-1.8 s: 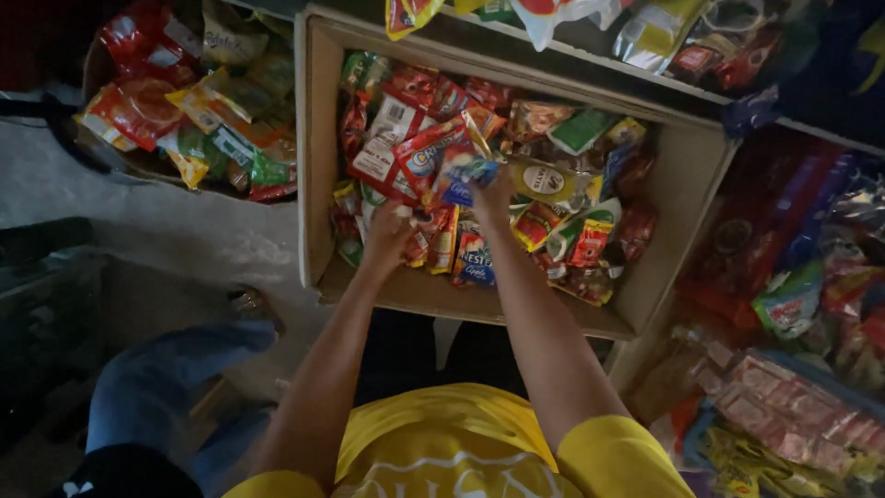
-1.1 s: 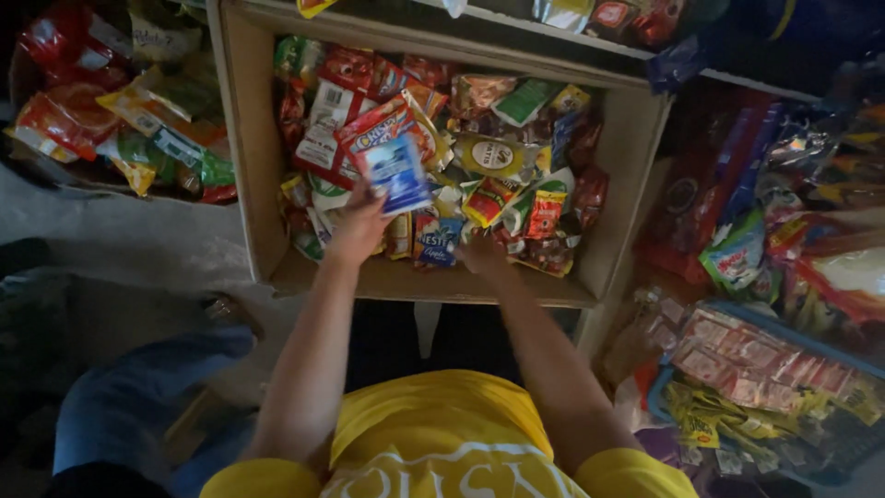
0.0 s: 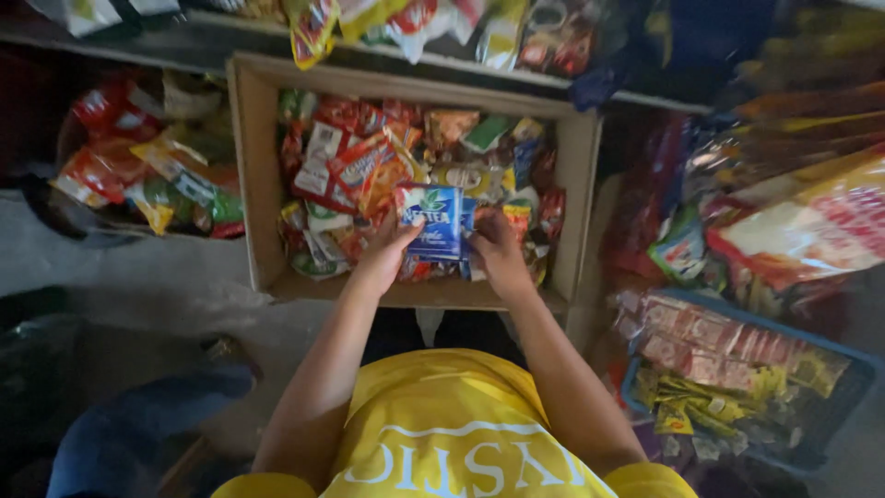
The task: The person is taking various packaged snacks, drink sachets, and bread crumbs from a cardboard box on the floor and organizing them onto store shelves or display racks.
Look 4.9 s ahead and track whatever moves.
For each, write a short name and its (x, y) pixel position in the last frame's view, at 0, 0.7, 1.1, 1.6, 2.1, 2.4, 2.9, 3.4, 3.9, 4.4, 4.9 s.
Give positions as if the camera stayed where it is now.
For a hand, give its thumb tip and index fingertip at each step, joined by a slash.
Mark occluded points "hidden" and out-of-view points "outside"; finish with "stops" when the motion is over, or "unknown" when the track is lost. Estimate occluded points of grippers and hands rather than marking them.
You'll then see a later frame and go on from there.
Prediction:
blue Nestea apple sachet bundle: (430, 221) (360, 187) (347, 191) (326, 196) (414, 211) (441, 178) (415, 250) (412, 238) (470, 217) (642, 223) outside
blue Nestea apple sachet strip: (467, 228) (557, 201) (418, 288) (471, 325) (490, 262) hidden hidden hidden hidden hidden hidden
blue and yellow Nestea lemon sachet: (526, 145) hidden hidden hidden hidden hidden (530, 134) (550, 126) (511, 166) (681, 167) outside
left hand: (417, 222)/(412, 196) (319, 199)/(345, 141) (405, 191)/(381, 115) (294, 208)/(321, 143) (380, 189)/(395, 137) (435, 186)/(415, 143) (408, 252)/(390, 225) (398, 237)/(398, 220) (447, 221)/(443, 180) (641, 231)/(589, 148) outside
right hand: (472, 235)/(474, 219) (581, 141)/(590, 140) (470, 188)/(473, 128) (470, 224)/(457, 168) (468, 194)/(499, 116) (564, 117)/(559, 81) (537, 147)/(525, 138) (576, 126)/(572, 110) (530, 213)/(550, 178) (622, 270)/(662, 165) outside

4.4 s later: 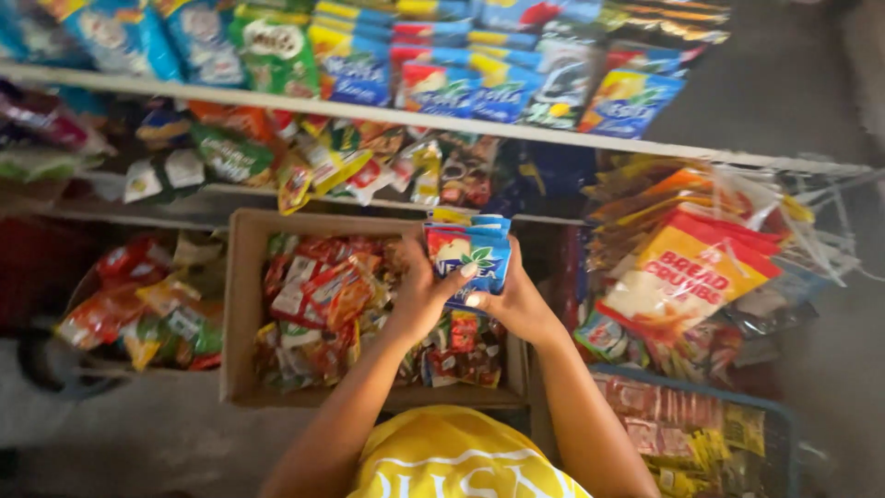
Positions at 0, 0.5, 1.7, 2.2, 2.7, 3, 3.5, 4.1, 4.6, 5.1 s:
blue Nestea apple sachet bundle: (467, 260) (768, 112) (696, 89) (672, 100) stops
blue and yellow Nestea lemon sachet: (463, 219) (777, 59) hidden hidden hidden hidden hidden hidden hidden hidden
white hanger hook of snack packets: (698, 196) (698, 196) (698, 196) (698, 196) (698, 196) (698, 196) (698, 196) (711, 180) (692, 214) (689, 218)
bread crumbs bag: (684, 277) (684, 277) (684, 277) (684, 277) (684, 277) (684, 277) (684, 277) (679, 267) (655, 266) (655, 284)
left hand: (470, 266)/(438, 226) (657, 148)/(692, 67) (654, 113)/(691, 35) (619, 202)/(636, 144) (571, 274)/(579, 228) (436, 282)/(430, 237) (354, 315)/(347, 272) (581, 292)/(589, 289) (717, 267)/(718, 271) (707, 299)/(702, 296)
right hand: (468, 295)/(489, 234) (755, 121)/(792, 69) (681, 118)/(726, 50) (794, 156)/(844, 107) (713, 237)/(709, 244) (701, 231)/(717, 224) (705, 221)/(719, 220) (726, 165)/(724, 174) (682, 192)/(674, 199) (677, 196)/(665, 196)

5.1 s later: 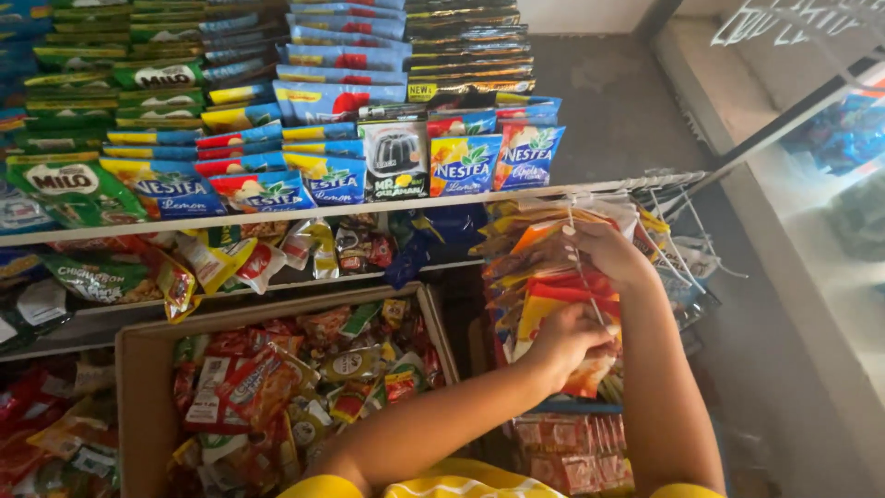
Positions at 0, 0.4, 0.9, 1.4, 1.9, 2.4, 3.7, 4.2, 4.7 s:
white hanger hook of snack packets: (579, 256) (489, 306) (174, 351) (6, 280) (32, 253) outside stops
bread crumbs bag: (560, 325) (485, 385) (214, 433) (56, 377) (63, 347) (34, 371) (298, 408) (351, 416) (359, 423)
bread crumbs bag: hidden hidden hidden hidden hidden hidden (57, 339) (57, 339) (75, 351)
left hand: (609, 331)/(605, 328) (523, 394)/(521, 393) (208, 434)/(211, 432) outside/(9, 354) (17, 327)/(30, 325) outside (269, 419)/(253, 404) (172, 409)/(164, 401) (1, 389)/outside
right hand: (567, 235)/(558, 235) (481, 286)/(469, 282) (196, 311)/(193, 321) (61, 236)/(60, 252) (81, 224)/(83, 236) (91, 324)/(102, 328) (329, 407)/(336, 397) (371, 383)/(380, 376) (129, 390)/(132, 372)

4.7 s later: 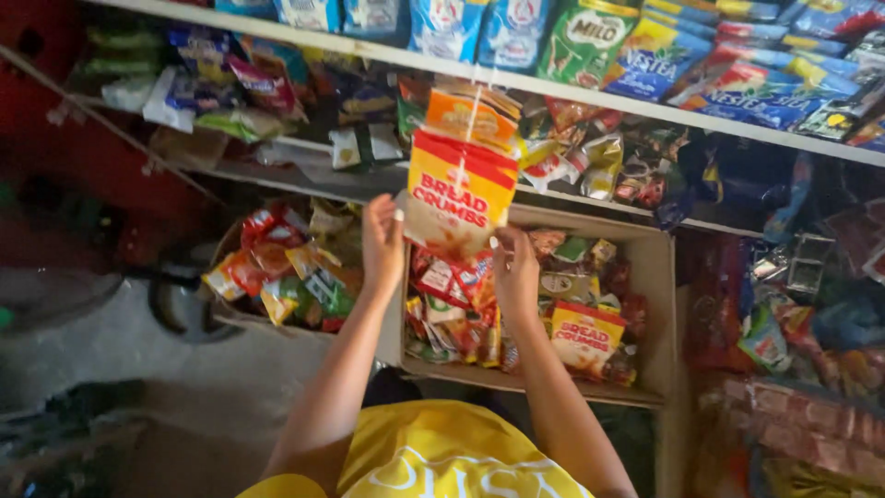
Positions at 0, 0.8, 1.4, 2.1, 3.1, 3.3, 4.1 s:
bread crumbs bag: (456, 198) (470, 258) (601, 323) (560, 346) stops
bread crumbs bag: hidden (467, 201) (467, 201) (467, 201) (443, 243) (435, 251) (486, 330)
left hand: (395, 212)/(384, 197) (421, 263)/(417, 254) (576, 329)/(563, 314) (416, 236)/(401, 219) (399, 255)/(396, 241) (401, 274)/(402, 271) (448, 297)/(430, 281)
right hand: (496, 247)/(499, 232) (497, 284)/(513, 275) (644, 339)/(653, 334) (532, 263)/(534, 247) (486, 263)/(498, 248) (489, 274)/(498, 259) (540, 320)/(555, 308)

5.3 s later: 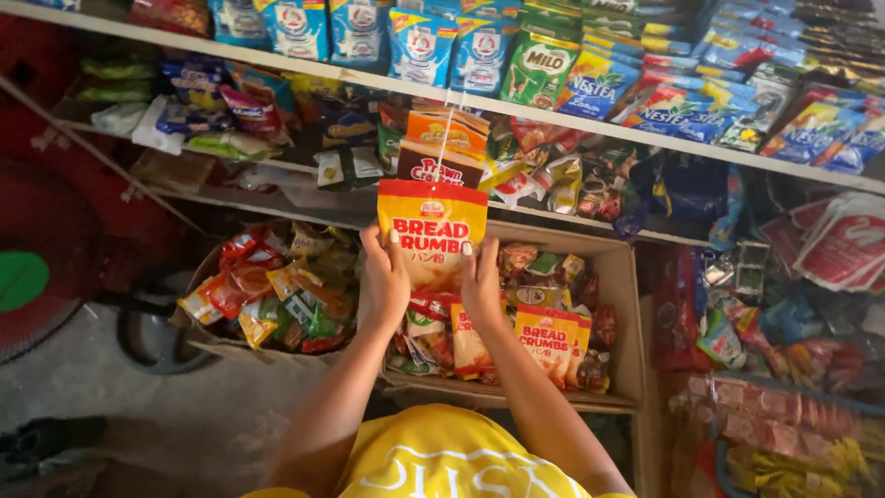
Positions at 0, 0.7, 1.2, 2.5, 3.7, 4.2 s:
bread crumbs bag: (431, 237) (463, 313) (456, 336) stops
brown prawn crackers packet: (440, 170) (440, 170) (440, 170) (417, 280) (411, 319) (411, 319)
orange prawn crackers packet: hidden (415, 164) (415, 164) (415, 164) (405, 191) (410, 225)
left hand: (394, 239)/(385, 228) (436, 303)/(426, 292) (385, 222)/(365, 205) (386, 273)/(379, 268) (400, 197)/(367, 176) (390, 208)/(382, 196)
right hand: (466, 251)/(471, 240) (494, 311)/(503, 309) (472, 254)/(479, 238) (453, 278)/(469, 261) (436, 219)/(441, 205) (450, 236)/(442, 223)

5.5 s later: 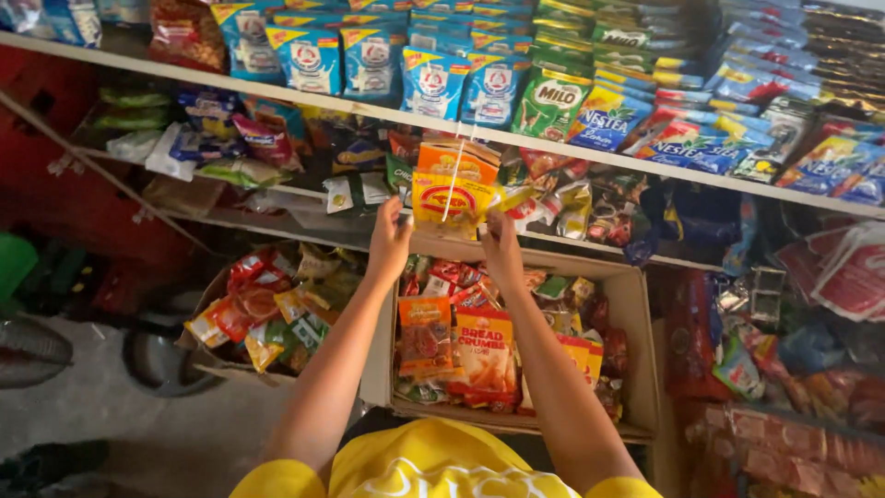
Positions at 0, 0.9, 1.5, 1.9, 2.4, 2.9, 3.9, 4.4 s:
yellow snack packet: (449, 214) (441, 265) (428, 320) (425, 312) stops
orange prawn crackers packet: (458, 163) (458, 163) (458, 163) (458, 163) (445, 215) (439, 261) (439, 285) (439, 285)
brown prawn crackers packet: hidden hidden hidden hidden (444, 172) (444, 172) (444, 172) (433, 194)
left hand: (413, 217)/(397, 196) (411, 262)/(398, 252) (411, 296)/(382, 276) (418, 214)/(401, 194) (419, 210)/(408, 208) (406, 249)/(408, 250) (412, 225)/(394, 200) (425, 197)/(415, 182)
right hand: (484, 233)/(492, 212) (471, 269)/(471, 262) (465, 308)/(478, 282) (481, 229)/(494, 204) (477, 222)/(476, 214) (475, 260)/(474, 249) (478, 250)/(498, 224) (474, 209)/(476, 196)

